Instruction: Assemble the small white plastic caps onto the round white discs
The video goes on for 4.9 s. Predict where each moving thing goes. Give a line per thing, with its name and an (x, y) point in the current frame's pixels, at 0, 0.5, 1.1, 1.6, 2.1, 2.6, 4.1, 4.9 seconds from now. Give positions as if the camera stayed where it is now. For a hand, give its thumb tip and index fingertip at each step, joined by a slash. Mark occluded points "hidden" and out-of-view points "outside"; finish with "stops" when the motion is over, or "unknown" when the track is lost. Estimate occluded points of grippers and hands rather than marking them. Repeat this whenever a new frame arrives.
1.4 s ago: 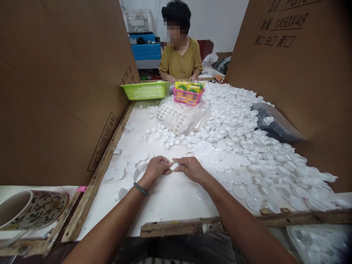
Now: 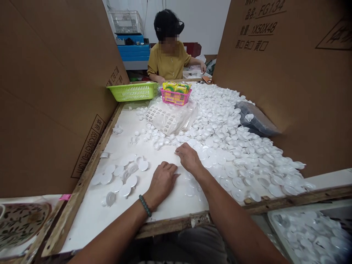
round white plastic disc: (178, 170) (168, 166) (164, 167) (169, 165) (169, 165) (166, 165) (164, 165) (169, 160)
left hand: (179, 174)/(179, 174) (170, 170)/(167, 162) (167, 170)/(165, 161) (169, 165)/(166, 162) (168, 162)/(164, 163) (164, 162)/(162, 164) (163, 160)/(163, 165) (169, 163)/(170, 160)
right hand: (178, 152)/(175, 153) (175, 162)/(176, 161) (170, 167)/(167, 173) (172, 158)/(167, 155) (168, 165)/(169, 167) (167, 166)/(165, 163) (164, 164)/(168, 167) (182, 151)/(180, 151)

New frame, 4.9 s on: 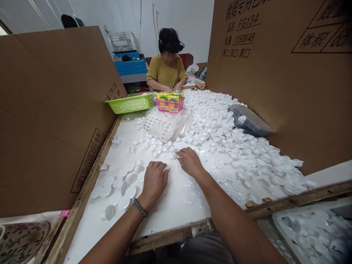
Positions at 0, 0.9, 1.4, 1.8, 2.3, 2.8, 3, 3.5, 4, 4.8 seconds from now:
left hand: (167, 171)/(167, 168) (169, 171)/(168, 165) (167, 169)/(164, 161) (166, 171)/(161, 161) (166, 170)/(161, 160) (165, 165)/(163, 165) (166, 163)/(164, 165) (167, 164)/(162, 167) (168, 165)/(162, 167) (163, 166)/(160, 166)
right hand: (180, 158)/(177, 158) (171, 161)/(164, 155) (171, 162)/(166, 159) (170, 166)/(163, 158) (170, 167)/(163, 163) (168, 160)/(165, 159) (169, 166)/(165, 164) (167, 171)/(168, 167) (167, 170)/(165, 164) (171, 158)/(172, 156)

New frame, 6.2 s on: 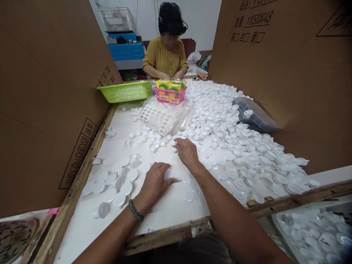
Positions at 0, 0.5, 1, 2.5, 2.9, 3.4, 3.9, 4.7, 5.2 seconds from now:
round white plastic disc: (169, 175) (164, 168) (168, 167) (162, 169) (168, 169) (168, 169) (168, 172) (166, 169) hidden
left hand: (176, 177)/(172, 167) (166, 172)/(163, 162) (165, 169)/(168, 170) (166, 173)/(161, 160) (166, 165)/(163, 168) (168, 166)/(163, 170) (166, 168)/(161, 169) (165, 172)/(168, 167) (167, 163)/(166, 158)
right hand: (178, 144)/(174, 141) (170, 164)/(164, 160) (173, 160)/(167, 155) (171, 168)/(162, 164) (169, 163)/(166, 163) (169, 174)/(169, 168) (169, 176)/(165, 170) (187, 145)/(185, 140) (180, 147)/(183, 150)

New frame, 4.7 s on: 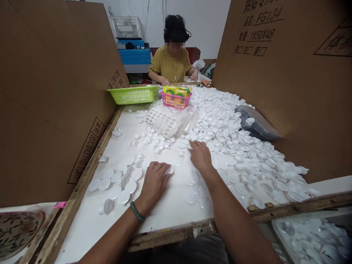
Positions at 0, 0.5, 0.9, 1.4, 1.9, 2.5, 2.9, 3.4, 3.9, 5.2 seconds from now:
round white plastic disc: hidden (178, 161) (176, 162) (175, 164) (176, 167) (173, 165) (173, 165) (174, 166) (173, 167) (161, 171)
left hand: (170, 173)/(172, 168) (171, 164)/(170, 160) (177, 167)/(175, 156) (177, 165)/(175, 158) (175, 164)/(173, 162) (174, 162)/(168, 162) (174, 162)/(168, 164) (175, 165)/(168, 163) (176, 166)/(168, 163) (160, 151)/(161, 153)
right hand: (191, 148)/(188, 143) (184, 149)/(187, 153) (180, 156)/(180, 159) (181, 162)/(180, 167) (179, 160)/(175, 158) (173, 166)/(172, 162) (172, 167)/(173, 162) (175, 170)/(175, 165) (173, 169)/(173, 165) (175, 162)/(173, 162)

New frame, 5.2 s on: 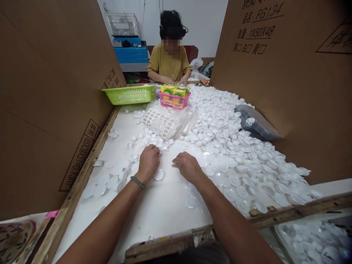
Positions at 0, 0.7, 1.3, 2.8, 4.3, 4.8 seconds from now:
left hand: (159, 154)/(160, 156) (168, 159)/(165, 158) (171, 169)/(168, 161) (174, 170)/(170, 171) (174, 171)/(167, 167) (174, 175)/(165, 170)
right hand: (174, 165)/(173, 166) (177, 159)/(171, 154) (179, 159)/(178, 163) (176, 162)/(177, 168) (170, 177)/(167, 172) (169, 178)/(170, 170)

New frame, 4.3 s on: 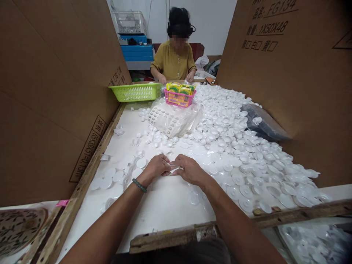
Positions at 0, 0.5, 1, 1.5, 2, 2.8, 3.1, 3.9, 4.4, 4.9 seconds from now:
round white plastic disc: hidden hidden hidden hidden hidden hidden (171, 153) (176, 162) stops
left hand: (177, 167)/(170, 163) (177, 171)/(168, 166) (177, 167)/(169, 167) (166, 155)/(163, 158) (178, 158)/(175, 156) (166, 156)/(164, 155) (167, 153)/(167, 153) (178, 162)/(174, 159) (178, 169)/(175, 163) (177, 168)/(176, 162)
right hand: (173, 173)/(170, 168) (172, 174)/(173, 166) (174, 171)/(177, 172) (184, 153)/(182, 152) (184, 154)/(184, 156) (175, 163)/(174, 162) (179, 155)/(175, 154) (181, 156)/(180, 156) (180, 159)/(181, 163) (185, 166)/(185, 172)

